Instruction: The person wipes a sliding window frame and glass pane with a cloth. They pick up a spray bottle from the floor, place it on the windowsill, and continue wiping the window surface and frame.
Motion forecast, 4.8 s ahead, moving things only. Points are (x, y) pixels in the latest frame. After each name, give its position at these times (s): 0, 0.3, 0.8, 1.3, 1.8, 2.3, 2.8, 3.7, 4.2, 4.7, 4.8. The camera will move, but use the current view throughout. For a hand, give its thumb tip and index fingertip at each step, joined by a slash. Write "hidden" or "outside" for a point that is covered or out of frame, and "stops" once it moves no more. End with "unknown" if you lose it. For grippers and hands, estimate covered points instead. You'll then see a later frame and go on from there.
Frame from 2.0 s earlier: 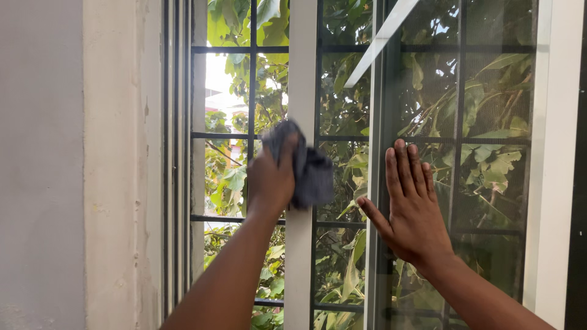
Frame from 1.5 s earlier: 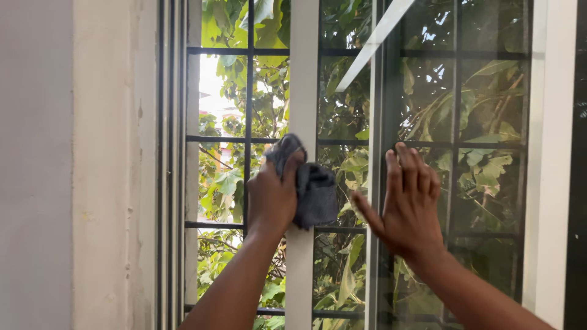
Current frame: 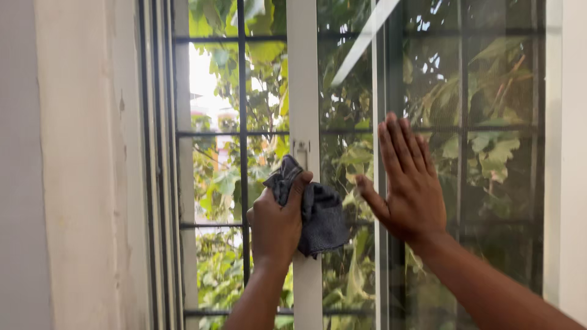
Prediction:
dark gray cloth: (312, 209) (312, 240) (310, 256) (308, 279) (308, 291) (307, 290) (306, 302) outside outside outside outside
left hand: (309, 175)/(293, 209) (311, 207)/(300, 224) (317, 228)/(293, 252) (318, 253)/(293, 269) (321, 265)/(295, 280) (319, 266)/(295, 280) (316, 280)/(293, 295) (316, 328)/outside outside outside outside
right hand: (361, 176)/(386, 124) (361, 173)/(386, 123) (360, 201)/(381, 155) (360, 207)/(380, 165) (361, 205)/(381, 165) (361, 203)/(382, 163) (353, 278)/(373, 237) (354, 282)/(371, 244) (352, 278)/(371, 242) (356, 291)/(372, 259) (354, 316)/(372, 279)

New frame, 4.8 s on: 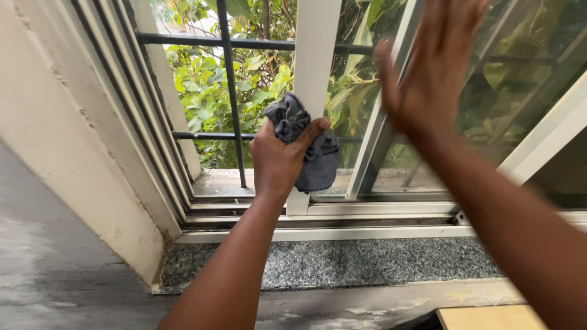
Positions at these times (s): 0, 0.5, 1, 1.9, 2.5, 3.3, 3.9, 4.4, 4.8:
dark gray cloth: (305, 144) (302, 152) (304, 171) (278, 225) outside outside outside outside outside
left hand: (326, 125)/(302, 128) (328, 143)/(300, 148) (324, 164)/(294, 165) (303, 220)/(272, 212) outside outside outside outside outside
right hand: (385, 56)/(432, 2) (363, 111)/(405, 64) (363, 113)/(402, 70) (375, 112)/(415, 62) (264, 307)/(287, 252) outside outside outside outside

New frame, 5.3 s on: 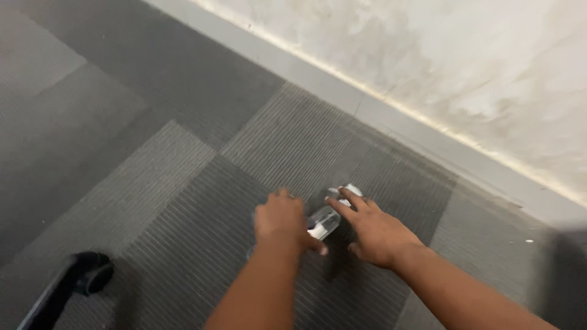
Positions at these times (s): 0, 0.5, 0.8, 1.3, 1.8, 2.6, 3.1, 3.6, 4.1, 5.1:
dark gray cloth: (286, 223) (313, 222) (343, 177) outside hidden hidden hidden hidden hidden hidden
clear spray bottle with white trigger: (326, 220) (338, 210) (378, 140) hidden hidden hidden hidden hidden hidden hidden
left hand: (320, 256)/(294, 213) (314, 245)/(306, 215) (366, 207)/(330, 161) unknown
right hand: (354, 251)/(329, 200) (351, 224)/(333, 188) (384, 180)/(407, 95) unknown

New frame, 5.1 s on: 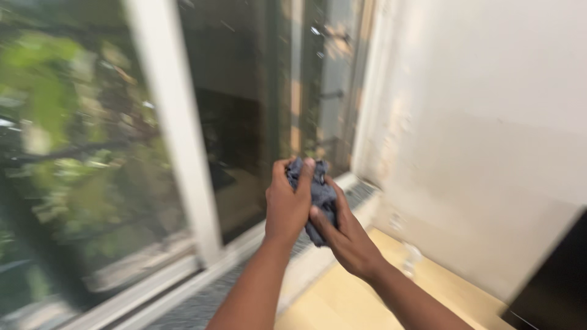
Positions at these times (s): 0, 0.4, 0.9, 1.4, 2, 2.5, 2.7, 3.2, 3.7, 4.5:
dark gray cloth: (316, 197) (135, 101) outside outside outside outside outside hidden outside outside
white-framed sliding glass window panel: (78, 156) (78, 156) (78, 156) outside outside outside outside stops
left hand: (309, 163)/(298, 166) (57, 79)/(58, 59) outside unknown
right hand: (314, 213)/(327, 180) (144, 111)/(162, 91) outside outside unknown

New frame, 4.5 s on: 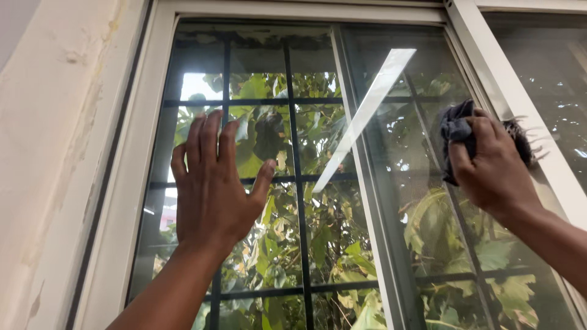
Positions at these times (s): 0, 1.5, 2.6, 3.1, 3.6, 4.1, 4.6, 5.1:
dark gray cloth: (477, 139) (427, 88) (272, 144) (301, 156) (247, 147) (273, 139) (240, 121) (254, 172)
left hand: (270, 165)/(231, 127) (250, 133)/(215, 101) (263, 156)/(271, 140) (297, 170)/(288, 145) (251, 179)/(242, 158) (283, 161)/(271, 140) (244, 137)/(233, 110) (262, 199)/(255, 174)
right hand: (450, 139)/(459, 122) (394, 94)/(406, 77) (369, 144)/(378, 106) (376, 139)/(389, 100) (375, 141)/(388, 103) (379, 141)/(394, 102) (381, 149)/(392, 109) (385, 162)/(389, 121)

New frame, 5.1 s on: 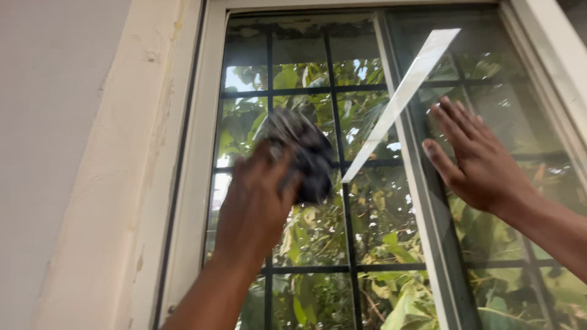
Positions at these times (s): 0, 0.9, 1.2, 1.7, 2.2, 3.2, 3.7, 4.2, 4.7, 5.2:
dark gray cloth: (295, 158) (394, 152) (409, 93) (453, 102) (489, 146) (321, 175) (309, 193) (378, 190) (435, 156) (488, 128)
left hand: (304, 184)/(297, 160) (350, 139)/(322, 91) (361, 140)/(331, 103) (370, 162)/(344, 111) (371, 165)/(346, 115) (296, 190)/(280, 152) (289, 189)/(273, 153) (314, 201)/(287, 159) (372, 193)/(326, 152) (413, 201)/(367, 150)
right hand: (430, 148)/(436, 105) (391, 193)/(379, 151) (409, 112)/(411, 90) (433, 136)/(442, 112) (485, 178)/(483, 158) (315, 207)/(315, 169) (290, 242)/(295, 199) (370, 231)/(383, 192) (426, 193)/(426, 153) (484, 163)/(492, 128)

